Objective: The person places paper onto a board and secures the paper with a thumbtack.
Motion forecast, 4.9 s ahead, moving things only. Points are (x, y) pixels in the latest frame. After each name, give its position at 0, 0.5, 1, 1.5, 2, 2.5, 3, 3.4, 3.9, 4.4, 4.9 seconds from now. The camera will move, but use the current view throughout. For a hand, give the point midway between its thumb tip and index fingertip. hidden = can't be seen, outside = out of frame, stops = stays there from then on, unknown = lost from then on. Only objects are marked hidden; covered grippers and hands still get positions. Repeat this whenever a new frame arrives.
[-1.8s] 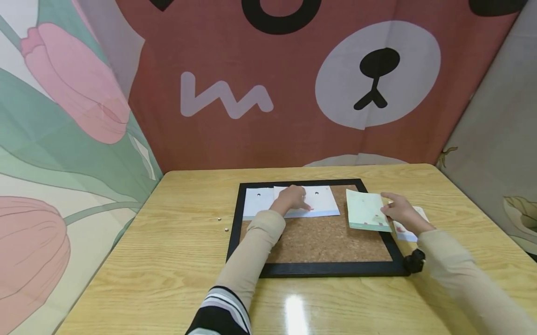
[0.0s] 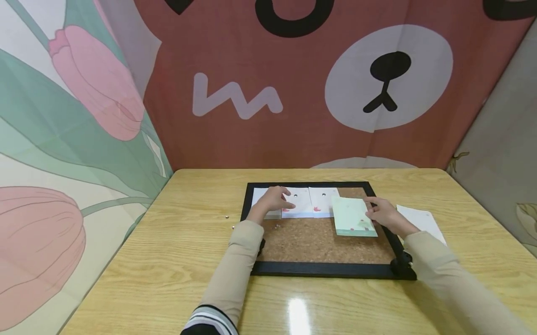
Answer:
green note paper: (352, 217) (342, 219) (328, 222) (318, 222) (307, 224) (298, 227) (290, 227) (286, 229) (279, 231) (274, 230) (268, 233)
left hand: (295, 201) (289, 202) (283, 204) (277, 205) (269, 207) (262, 211) (254, 216) (250, 220) (249, 224) stops
right hand: (367, 205) (355, 207) (343, 208) (334, 210) (323, 212) (314, 212) (306, 212) (301, 214) (295, 215) (290, 217) (284, 220)

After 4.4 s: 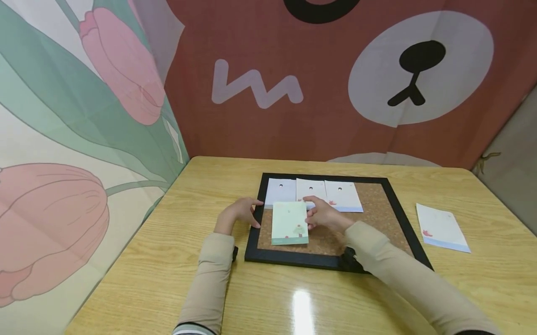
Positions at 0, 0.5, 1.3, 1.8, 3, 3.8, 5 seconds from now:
green note paper: (289, 222) (283, 225) (278, 226) stops
right hand: (306, 210) (300, 213) (296, 215) (295, 216) (293, 216) (291, 224) unknown

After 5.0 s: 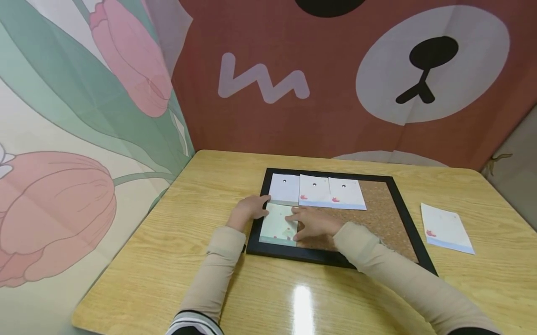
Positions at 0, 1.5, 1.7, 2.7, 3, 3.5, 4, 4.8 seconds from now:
left hand: (272, 205) (252, 211) (251, 210) (251, 204) (255, 203) (268, 202) (282, 208) (283, 213)

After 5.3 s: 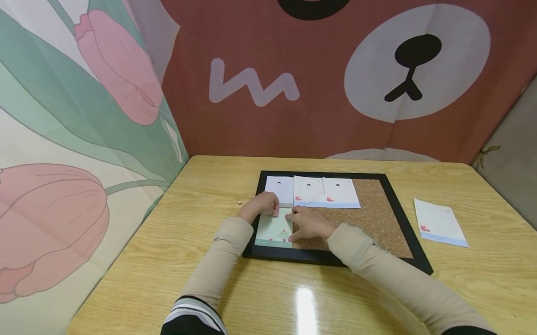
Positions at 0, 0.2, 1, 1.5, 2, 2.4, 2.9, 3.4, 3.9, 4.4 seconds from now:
left hand: (278, 215) (278, 214) (278, 215) (272, 215) (266, 212) stops
right hand: (289, 229) (288, 229) (288, 229) (288, 228) (289, 228) (290, 227) (299, 219) (321, 214) (340, 212) (363, 209)

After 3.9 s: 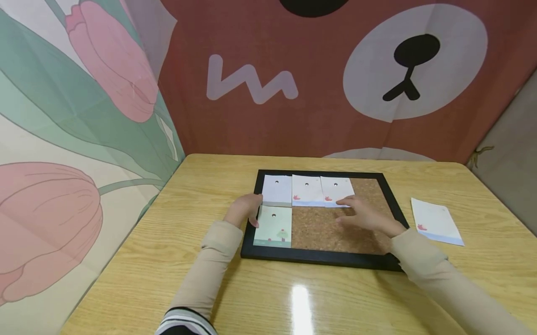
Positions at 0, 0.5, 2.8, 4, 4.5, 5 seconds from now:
white note paper with blue border: (435, 221) (435, 221) hidden hidden hidden (419, 213)
right hand: (339, 212) (362, 209) unknown

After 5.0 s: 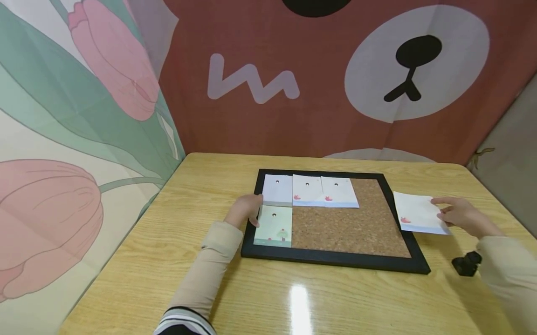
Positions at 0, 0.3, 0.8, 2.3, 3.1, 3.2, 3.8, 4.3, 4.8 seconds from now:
white note paper with blue border: (420, 213) (404, 211) (381, 211) (333, 212) (319, 215) (317, 217) (311, 223) stops
right hand: (440, 211) (422, 209) (399, 208) (351, 202) (338, 206) (336, 207) (329, 214) (329, 217) (328, 222)

